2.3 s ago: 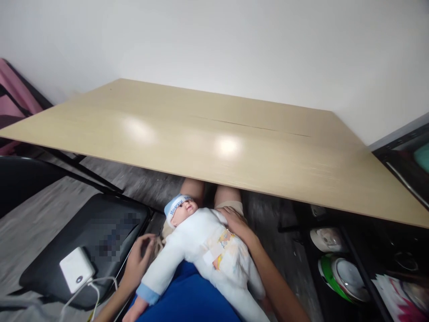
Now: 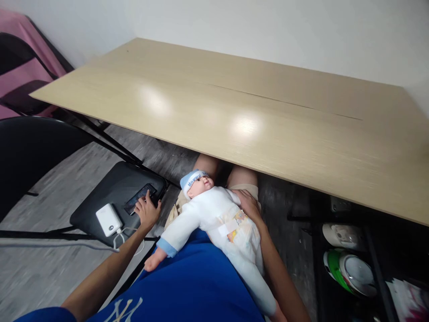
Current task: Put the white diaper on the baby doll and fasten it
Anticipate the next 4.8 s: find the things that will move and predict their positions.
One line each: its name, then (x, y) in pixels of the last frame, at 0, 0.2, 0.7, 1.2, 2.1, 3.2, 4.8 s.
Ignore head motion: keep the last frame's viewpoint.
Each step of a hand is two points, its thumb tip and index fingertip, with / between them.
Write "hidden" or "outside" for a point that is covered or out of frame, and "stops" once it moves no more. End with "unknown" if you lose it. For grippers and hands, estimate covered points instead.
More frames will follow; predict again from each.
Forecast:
black smartphone: (140, 199) (140, 199) (141, 199) (137, 200) (135, 199) (132, 192) (155, 191)
left hand: (158, 199)/(147, 191) (158, 199)/(147, 191) (150, 201)/(132, 194) (139, 206)/(122, 203) (137, 204)/(122, 200) (140, 199)/(121, 178) (153, 203)/(135, 179)
right hand: (236, 202)/(229, 192) (236, 202)/(229, 192) (236, 202)/(230, 192) (236, 202)/(229, 191) (236, 201)/(230, 192) (237, 201)/(230, 192) (174, 171)/(179, 178)

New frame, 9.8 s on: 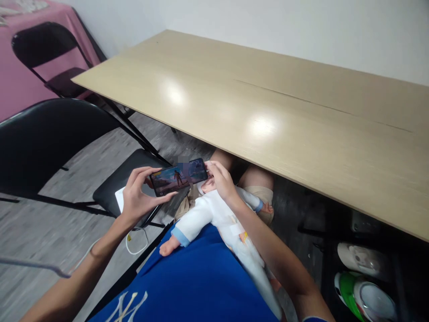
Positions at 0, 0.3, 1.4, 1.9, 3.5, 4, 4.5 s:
black smartphone: (179, 177) (159, 173) (156, 184) stops
white printed diaper: (246, 238) (246, 238) (246, 238) (246, 238) (283, 282) hidden hidden
left hand: (174, 190)/(159, 169) (163, 179)/(150, 168) (182, 173)/(177, 175) (250, 236)/(256, 225) (270, 247)/(271, 231) (275, 246)/(278, 230) (258, 262)/(268, 245)
right hand: (208, 161)/(204, 165) (214, 160)/(211, 163) (260, 216)/(256, 211) (266, 206)/(263, 211) (263, 265)/(262, 269) unknown

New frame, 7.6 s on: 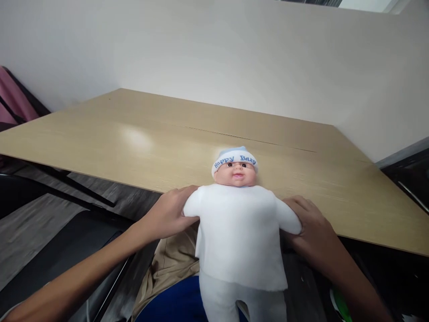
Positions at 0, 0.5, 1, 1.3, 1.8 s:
baby doll in white clothes: (240, 255) (232, 211) (229, 168) (231, 151) (234, 136)
left hand: (198, 211)/(205, 196) (198, 183)/(200, 173) (206, 152)/(201, 148) (212, 137)/(206, 133) (215, 126)/(209, 122)
right hand: (281, 220)/(273, 210) (264, 194)/(261, 189) (255, 162)/(258, 158) (252, 147)/(256, 144) (251, 134)/(259, 132)

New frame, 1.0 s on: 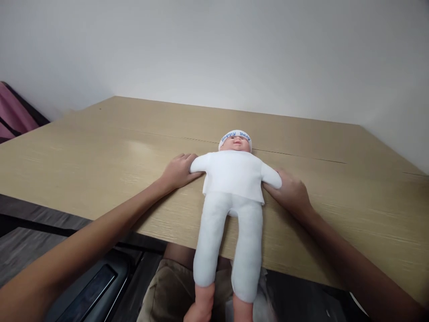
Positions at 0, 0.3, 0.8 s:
baby doll in white clothes: (233, 190) (234, 166) (238, 145)
left hand: (203, 171)/(197, 164) (210, 150)/(204, 144) (215, 135)/(209, 130)
right hand: (265, 181)/(269, 175) (261, 160)/(266, 155) (259, 143)/(268, 139)

